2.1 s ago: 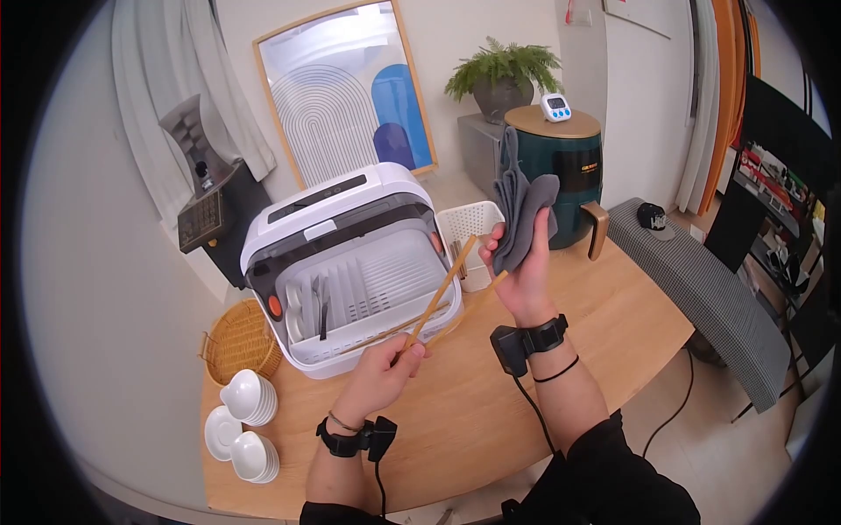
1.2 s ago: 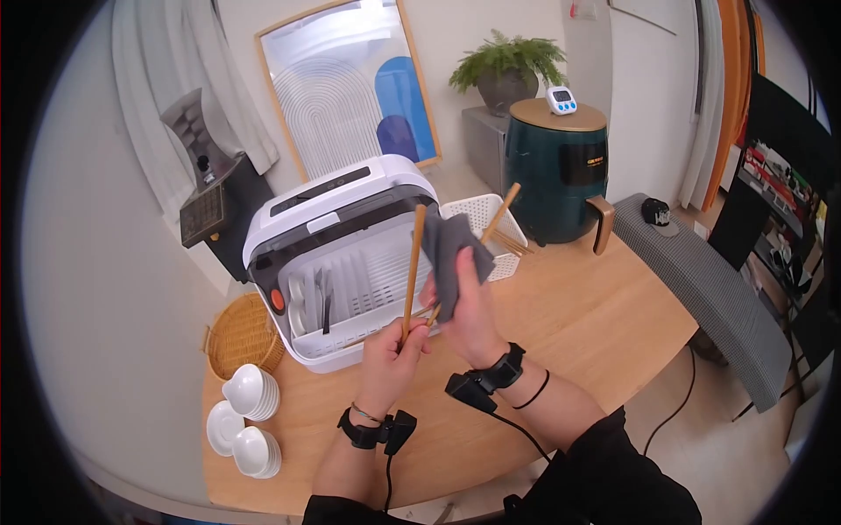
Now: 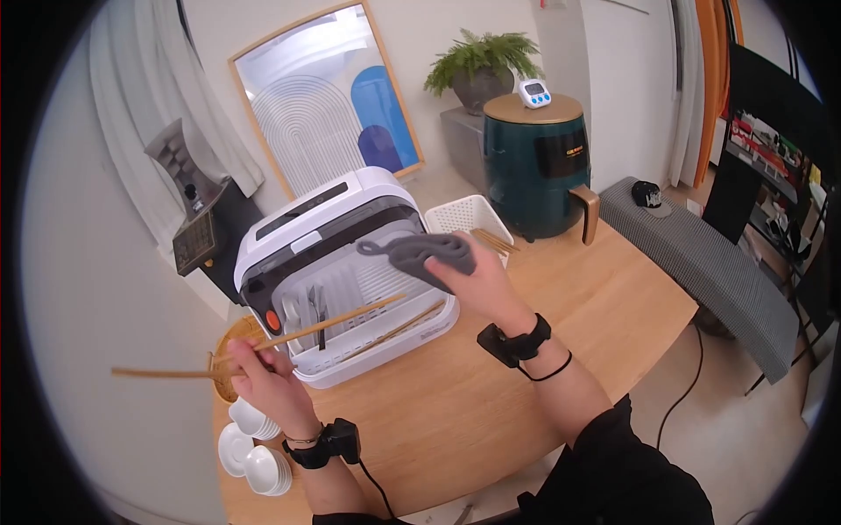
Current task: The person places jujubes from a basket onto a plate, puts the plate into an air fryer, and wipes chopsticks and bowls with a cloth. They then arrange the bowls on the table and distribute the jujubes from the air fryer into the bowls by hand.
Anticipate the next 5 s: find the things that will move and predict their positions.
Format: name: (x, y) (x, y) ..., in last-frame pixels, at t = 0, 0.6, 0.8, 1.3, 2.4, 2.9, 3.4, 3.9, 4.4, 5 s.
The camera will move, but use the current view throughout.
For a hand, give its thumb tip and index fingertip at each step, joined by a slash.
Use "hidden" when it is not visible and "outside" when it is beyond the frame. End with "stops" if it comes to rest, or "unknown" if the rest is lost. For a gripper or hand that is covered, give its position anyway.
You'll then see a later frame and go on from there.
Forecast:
gray cloth: (427, 255) (531, 202) (479, 225) (454, 253) (444, 246) (373, 358) (469, 240) (544, 201) (480, 238) (465, 227)
wooden chopstick: (322, 325) (475, 210) (459, 242) hidden hidden hidden hidden hidden hidden hidden
wooden chopstick: (171, 374) (257, 299) (281, 271) (291, 270) (433, 314) (339, 358) (303, 339) (469, 197) hidden hidden
left hand: (233, 342)/(258, 347) (285, 317)/(304, 308) (304, 314)/(320, 309) (315, 314)/(327, 311) (414, 349)/(425, 354) (352, 354)/(350, 348) (204, 358)/(220, 350) (371, 330)/(365, 322) (387, 338)/(377, 340) (368, 330)/(366, 329)
right hand: (426, 270)/(427, 252) (537, 196)/(526, 196) (482, 220)/(490, 218) (455, 251)/(462, 247) (467, 237)/(424, 255) (372, 365)/(367, 338) (455, 259)/(446, 236) (545, 195)/(533, 192) (478, 239)/(489, 233) (474, 212)/(453, 226)

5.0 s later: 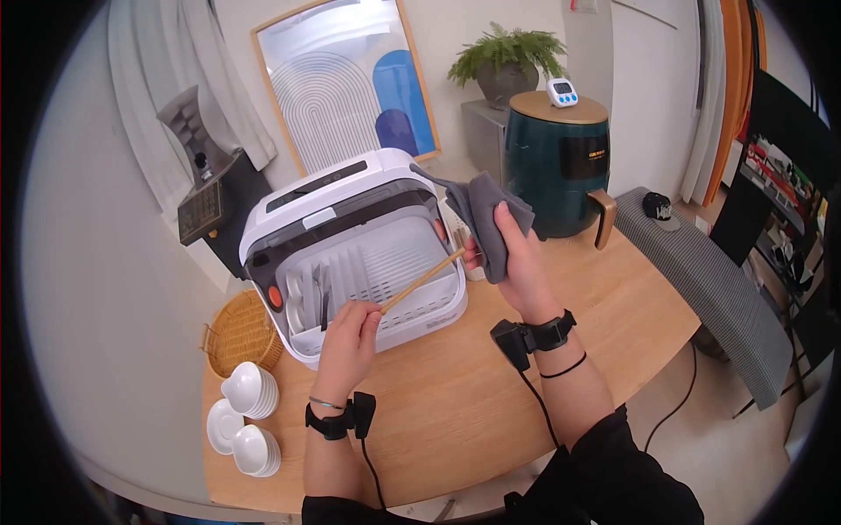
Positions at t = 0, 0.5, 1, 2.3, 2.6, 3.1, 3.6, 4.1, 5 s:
gray cloth: (490, 218) (470, 234) (407, 280) (551, 238) (552, 213) (530, 219) (490, 219) (513, 212) (428, 262)
wooden chopstick: (422, 280) (438, 299) (436, 281) (443, 271) (518, 224) (507, 237) hidden hidden hidden
wooden chopstick: hidden hidden hidden hidden hidden hidden (440, 293) (452, 299) (328, 319)
left hand: (377, 315)/(376, 314) (407, 330)/(408, 326) (408, 328)/(404, 326) (331, 292)/(345, 287) (386, 320)/(378, 319) (388, 328)/(379, 331) (398, 322)/(397, 318) (415, 337)/(416, 331) (213, 364)/(223, 349)
right hand: (501, 204)/(476, 216) (497, 221)/(460, 232) (411, 286)/(406, 272) (579, 231)/(531, 232) (562, 201)/(550, 212) (532, 207)/(526, 216) (505, 206)/(474, 220) (529, 213)/(482, 229) (444, 278)/(443, 254)

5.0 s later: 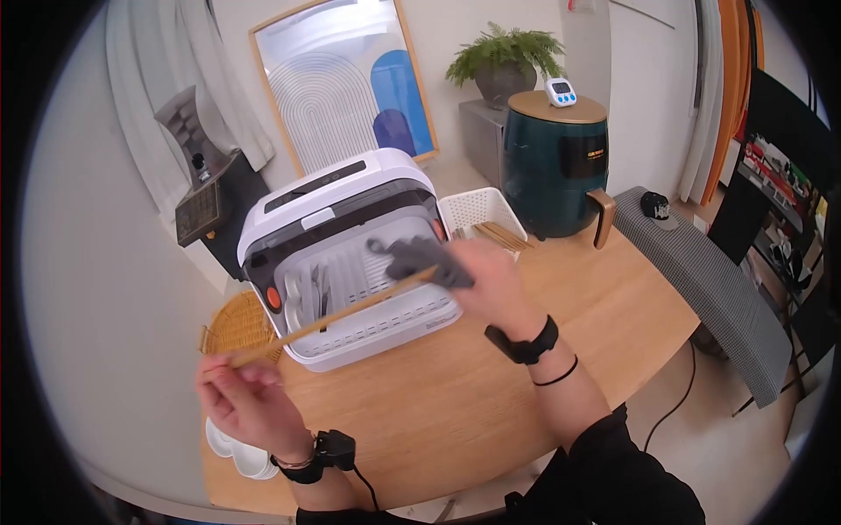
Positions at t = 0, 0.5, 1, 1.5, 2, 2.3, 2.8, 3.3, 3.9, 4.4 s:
gray cloth: (428, 261) (481, 278) (563, 207) (516, 228) (481, 223) (480, 227) (460, 246) (393, 300) (435, 262) (464, 279)
wooden chopstick: (328, 319) (359, 305) (521, 226) hidden hidden hidden hidden hidden hidden hidden
wooden chopstick: hidden hidden hidden hidden (409, 294) (433, 301) (431, 311) (418, 271) (296, 337) (352, 307)
left hand: (212, 365)/(222, 350) (274, 302)/(288, 295) (385, 323)/(378, 319) (390, 328)/(379, 333) (380, 315)/(374, 318) (398, 324)/(393, 325) (409, 333)/(410, 340) (412, 347)/(406, 343) (210, 363)/(229, 347) (282, 305)/(305, 303)
right hand: (445, 277)/(444, 253) (508, 267)/(456, 257) (570, 196)/(556, 201) (517, 220)/(514, 223) (490, 211)/(471, 225) (494, 217)/(460, 227) (474, 240)/(445, 241) (401, 304)/(399, 282) (433, 279)/(436, 260) (505, 261)/(454, 245)

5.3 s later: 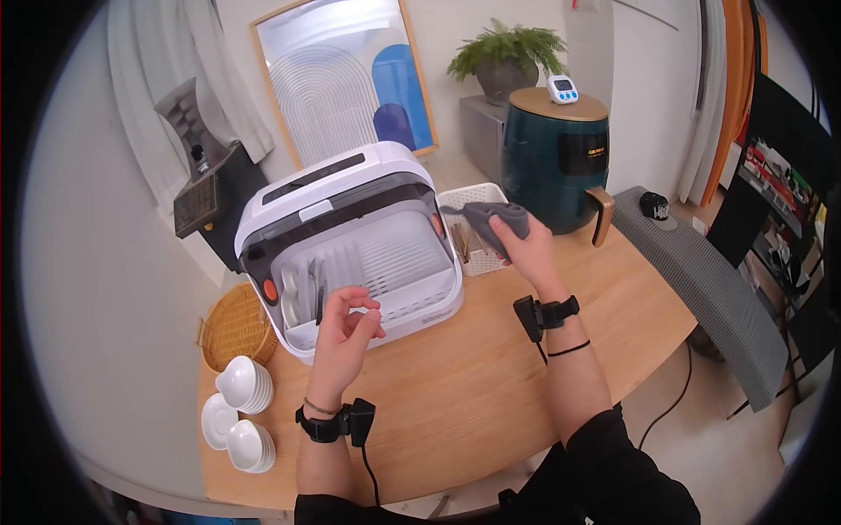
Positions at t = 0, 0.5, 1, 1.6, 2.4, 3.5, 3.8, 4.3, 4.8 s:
gray cloth: (495, 222) (463, 238) (447, 257) (506, 224) (502, 226) (513, 226) (521, 221) (378, 316) (368, 321)
left hand: (375, 315)/(367, 293) (386, 319)/(380, 296) (390, 323)/(383, 298) (395, 326)/(389, 301) (402, 328)/(394, 303) (407, 332)/(400, 306) unknown
right hand: (492, 222)/(494, 220) (469, 233)/(467, 230) (446, 258)/(449, 251) (508, 213)/(502, 223) (503, 218)/(495, 224) (521, 215)/(507, 223) (527, 212)/(511, 220) (384, 314)/(376, 296) (419, 312)/(413, 288)

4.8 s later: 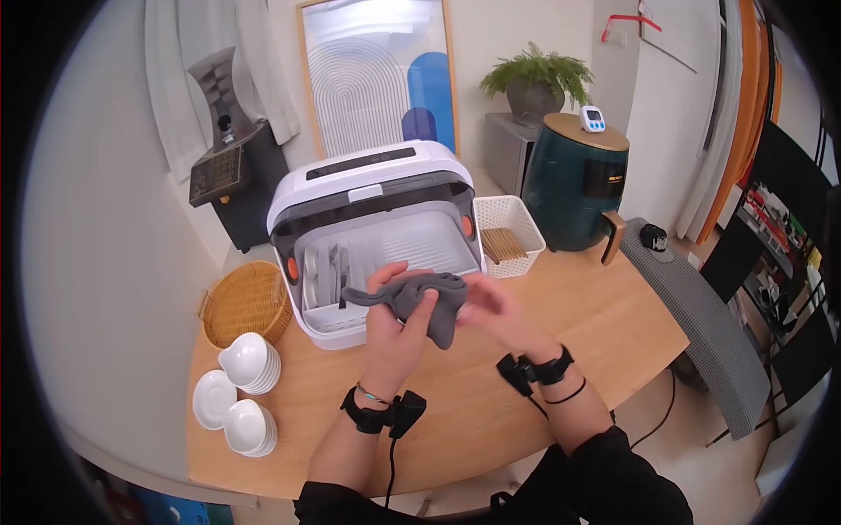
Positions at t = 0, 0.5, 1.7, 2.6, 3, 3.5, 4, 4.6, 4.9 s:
gray cloth: (423, 299) (340, 303) (405, 348) (413, 357) (405, 367) (410, 371) (423, 348) stops
white bowl with tab handle: (243, 357) (243, 357) (243, 357) (243, 357) (243, 357) (243, 357) (243, 357) (241, 356) (291, 322)
left hand: (424, 291)/(400, 263) (338, 280)/(320, 253) (402, 336)/(371, 307) (403, 362)/(385, 330) (394, 369)/(379, 336) (398, 370)/(382, 336) (247, 345)/(234, 330) (220, 350)/(212, 348) (261, 324)/(255, 308)
right hand: (469, 297)/(462, 275) (533, 245)/(526, 249) (413, 357)/(398, 351) (419, 373)/(411, 365) (407, 387)/(405, 381) (414, 370)/(404, 370) (423, 348)/(417, 349) stops

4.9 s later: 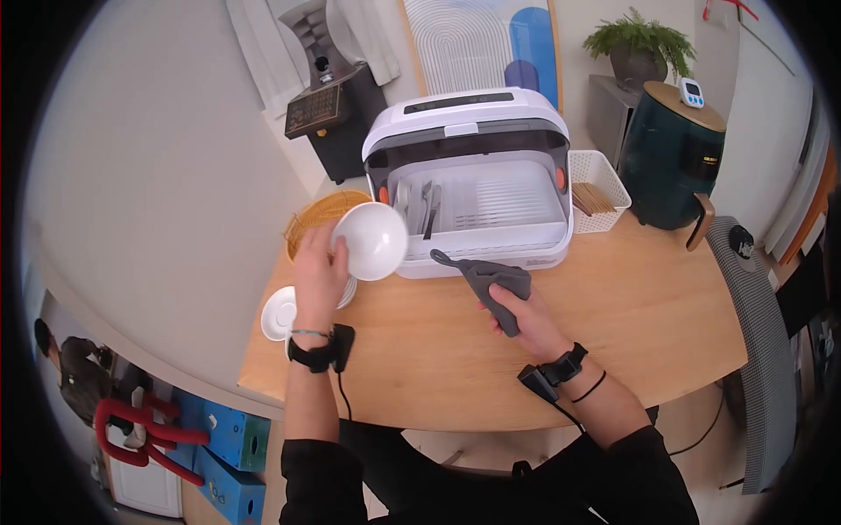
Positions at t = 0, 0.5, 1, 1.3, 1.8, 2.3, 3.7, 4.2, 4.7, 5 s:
gray cloth: (497, 286) (530, 274) (508, 262) (500, 264) (499, 260) (524, 270) (520, 294) (534, 279) (544, 275) (536, 271)
white bowl with tab handle: (371, 241) (537, 246) (497, 226) (481, 220) (476, 217) (522, 241) (500, 311) (514, 297) (541, 257) (517, 277)
left hand: (341, 240)/(338, 225) (516, 257)/(519, 228) (489, 235)/(482, 207) (476, 229)/(467, 201) (474, 229)/(466, 200) (507, 246)/(500, 218) (484, 300)/(504, 282) (491, 293)/(515, 267) (510, 274)/(521, 236) (496, 284)/(513, 248)
right hand: (495, 287)/(487, 283) (525, 265)/(512, 267) (527, 263)/(533, 242) (745, 432)/(791, 258) (713, 309)/(719, 236) (528, 264)/(510, 257) (507, 301)/(509, 282) (522, 286)/(527, 270) (532, 272)/(529, 270) (523, 279)/(528, 264)

